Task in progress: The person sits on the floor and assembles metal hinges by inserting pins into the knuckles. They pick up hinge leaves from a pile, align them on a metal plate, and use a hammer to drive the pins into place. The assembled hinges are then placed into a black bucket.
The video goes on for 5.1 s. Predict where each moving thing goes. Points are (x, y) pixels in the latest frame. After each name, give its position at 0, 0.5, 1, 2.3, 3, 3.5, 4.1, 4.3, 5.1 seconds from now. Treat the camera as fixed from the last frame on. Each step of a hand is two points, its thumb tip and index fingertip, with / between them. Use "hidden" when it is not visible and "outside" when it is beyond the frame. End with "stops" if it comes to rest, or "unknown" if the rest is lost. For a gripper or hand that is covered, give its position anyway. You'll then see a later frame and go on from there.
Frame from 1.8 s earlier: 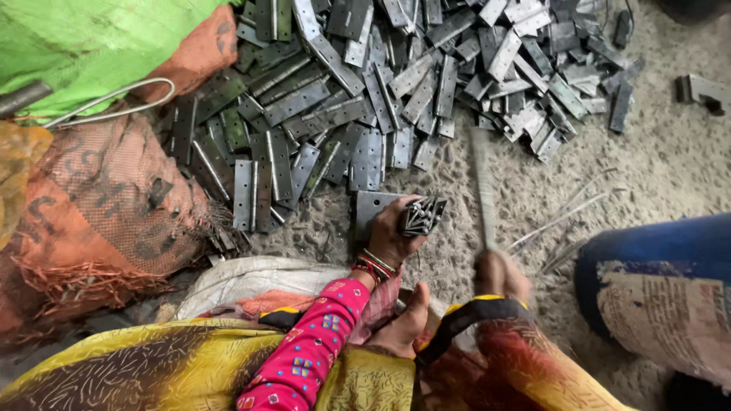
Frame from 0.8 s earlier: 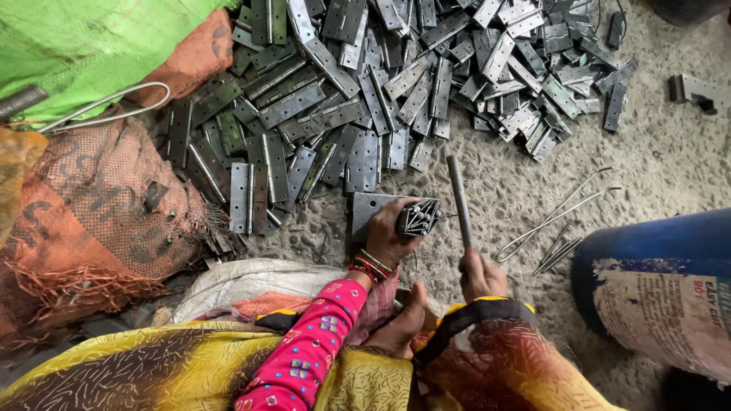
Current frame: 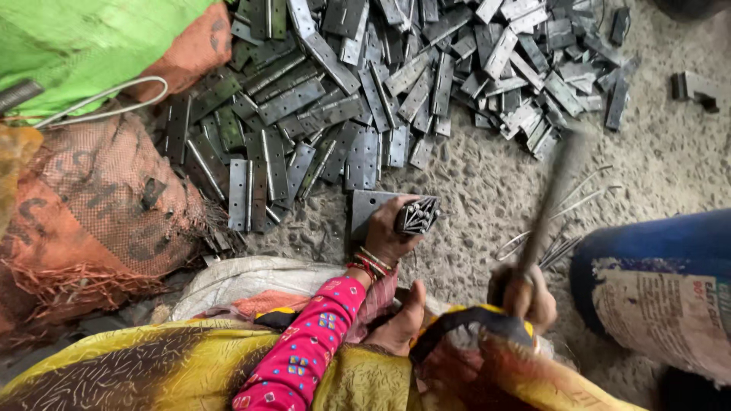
steel hammering rod: (548, 211) (472, 204) (427, 207) (546, 199) (504, 233) (479, 215) (461, 220) (478, 240) (478, 240)
stack of steel hinges: (416, 216) (414, 214) (407, 216) (412, 216) (413, 219) (413, 223) (403, 219) (430, 230) (710, 280)
left hand: (427, 232)/(417, 202) (421, 229)/(412, 198) (425, 229)/(414, 197) (423, 229)/(412, 196) (425, 232)/(413, 200) (425, 233)/(413, 201) (402, 212)/(403, 203) (431, 225)/(441, 223) (414, 222)/(426, 217)
right hand: (510, 287)/(503, 275) (484, 274)/(478, 272) (454, 261)/(451, 264) (513, 266)/(499, 270) (482, 275)/(476, 277) (488, 259)/(477, 273) (465, 242)/(460, 236) (449, 257)/(439, 245) (700, 326)/(673, 294)

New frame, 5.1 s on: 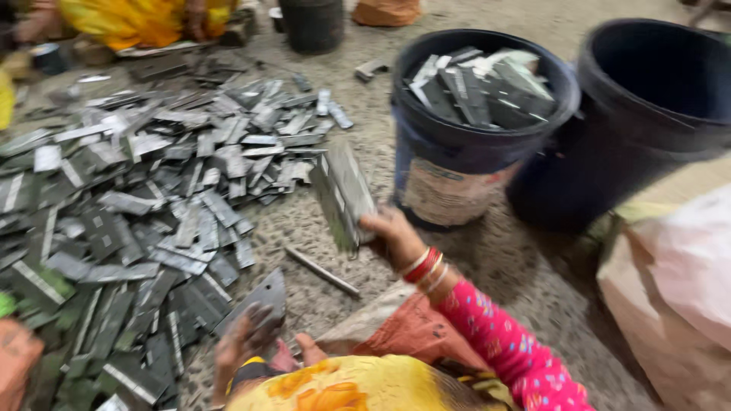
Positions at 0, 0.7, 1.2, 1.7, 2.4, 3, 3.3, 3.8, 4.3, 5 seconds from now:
stack of steel hinges: (343, 196) (456, 109) hidden hidden hidden hidden hidden hidden hidden hidden
bent wire hook: (352, 215) (352, 215) (352, 215) (368, 194) (288, 206) (93, 251) (141, 275) (185, 282) outside (124, 300)
left hand: (241, 319)/(256, 304) (220, 351)/(224, 336) (178, 375)/(179, 363) (207, 351)/(207, 345) (233, 350)/(232, 346) (230, 349)/(229, 346) (226, 348)/(226, 347) (231, 348)/(229, 346) (230, 343)/(230, 342) (238, 348)/(234, 348)
right hand: (365, 218)/(355, 213) (422, 125)/(411, 131) (258, 205)/(269, 204) (362, 228)/(379, 224) (308, 234)/(307, 217) (193, 251)/(153, 241) (244, 278)/(203, 266) (287, 295)/(255, 276) (132, 258)/(84, 253) (266, 294)/(225, 279)

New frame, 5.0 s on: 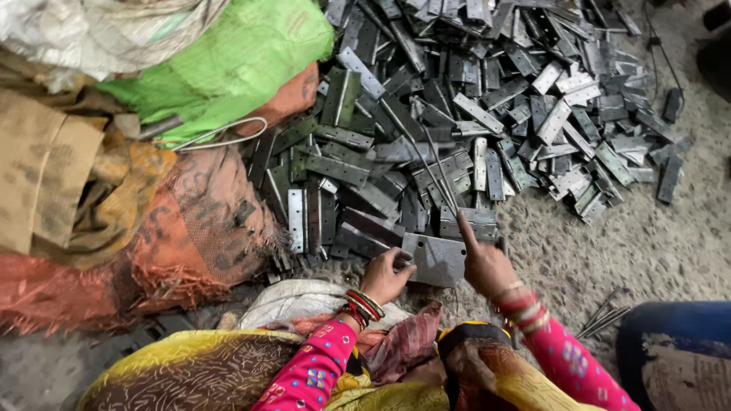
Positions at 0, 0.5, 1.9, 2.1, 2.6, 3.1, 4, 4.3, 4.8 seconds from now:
bent wire hook: (437, 171) (515, 190) (510, 219) stops
steel hinge: hidden hidden (455, 230) (450, 227) (485, 210) (453, 254) hidden hidden hidden
steel hinge: hidden hidden hidden hidden hidden hidden (445, 203) (420, 237) hidden
left hand: (414, 269)/(406, 261) (412, 267)/(406, 258) (397, 237)/(412, 234) (393, 237)/(405, 234) (392, 235)/(404, 233) (394, 239)/(401, 236) (396, 243)/(397, 240) (385, 235)/(393, 232) (388, 239)/(387, 238)
right hand: (470, 258)/(465, 214) (509, 281)/(529, 253) (463, 229)/(462, 217) (458, 231)/(460, 220) (483, 218)/(489, 219) (462, 264)/(467, 253) (455, 198)/(460, 194) (439, 215)/(433, 213) (398, 200)/(402, 193)

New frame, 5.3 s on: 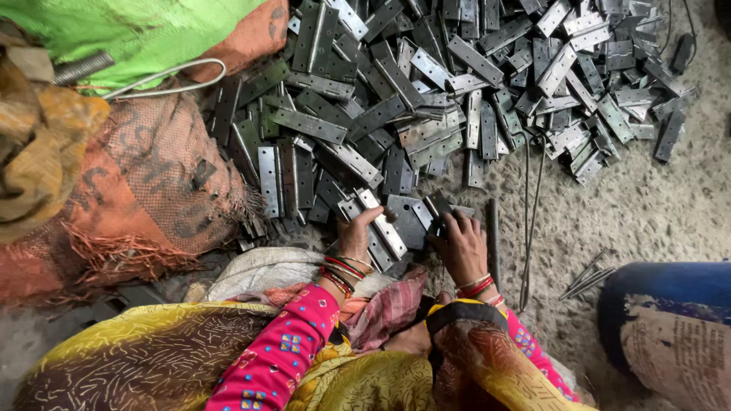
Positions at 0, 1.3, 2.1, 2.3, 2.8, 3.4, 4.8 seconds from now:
stack of steel hinges: (372, 229) (374, 219) (377, 224) (382, 215) (372, 218) (377, 214) (371, 219)
right hand: (430, 239)/(445, 214) (395, 151)/(387, 130) (446, 208)/(445, 201) (422, 170)/(422, 168) (376, 120)/(383, 99) (412, 120)/(420, 98) (435, 241)/(436, 207)

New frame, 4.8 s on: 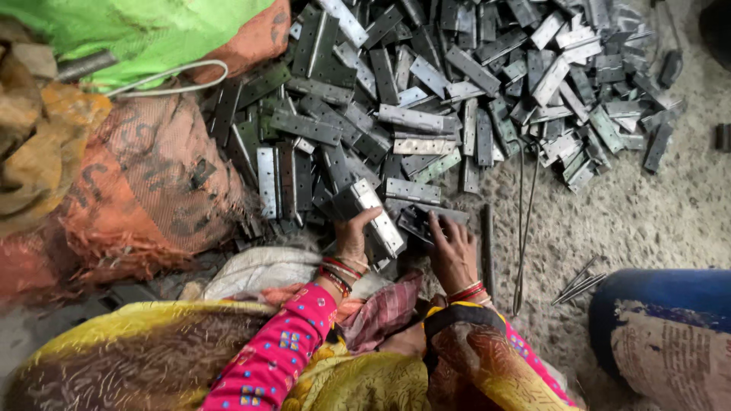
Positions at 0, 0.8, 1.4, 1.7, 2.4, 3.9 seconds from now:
steel hammering rod: (488, 251) (488, 251) (495, 235) (490, 245) (585, 283) (555, 240)
stack of steel hinges: (368, 223) (371, 225) (388, 227) (442, 225) stops
left hand: (377, 209)/(368, 197) (376, 206)/(363, 193) (406, 220)/(400, 208) (458, 236)/(442, 202) (449, 240)/(437, 206) (449, 237)/(440, 207)
right hand: (431, 245)/(432, 212) (449, 223)/(453, 220) (474, 244)/(485, 242) (477, 273)/(493, 275) (523, 261)/(524, 248) (521, 284)/(517, 269)

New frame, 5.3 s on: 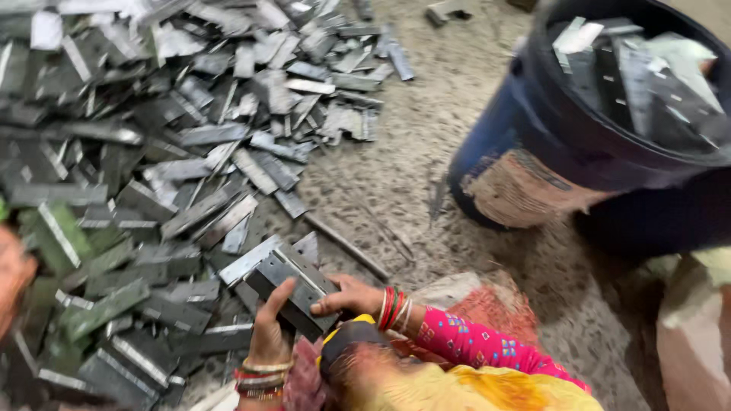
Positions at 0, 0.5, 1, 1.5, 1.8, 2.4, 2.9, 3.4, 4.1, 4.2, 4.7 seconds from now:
stack of steel hinges: (291, 291) (679, 84) (624, 90) hidden hidden hidden hidden hidden hidden hidden hidden
steel hinge: (206, 346) (206, 346) (206, 346) (206, 346) (220, 340) (221, 305) (268, 293) (214, 294) (158, 336) stops
left hand: (283, 285)/(294, 273) (229, 286)/(235, 274) (209, 294)/(212, 282) (115, 348)/(116, 340) (117, 340)/(118, 333) (128, 326)/(127, 319) (140, 320)/(141, 314) (148, 308)/(179, 301) (128, 327)/(133, 311) (127, 326)/(132, 310) (119, 328)/(140, 307)
right hand: (315, 309)/(304, 295) (709, 107)/(639, 109) (503, 95)/(483, 103) (223, 265)/(232, 250) (238, 346)/(232, 326) (238, 310)/(236, 309) (287, 303)/(271, 279) (230, 274)/(229, 270) (235, 341)/(213, 340) (233, 337)/(210, 336) (192, 285)/(185, 279)

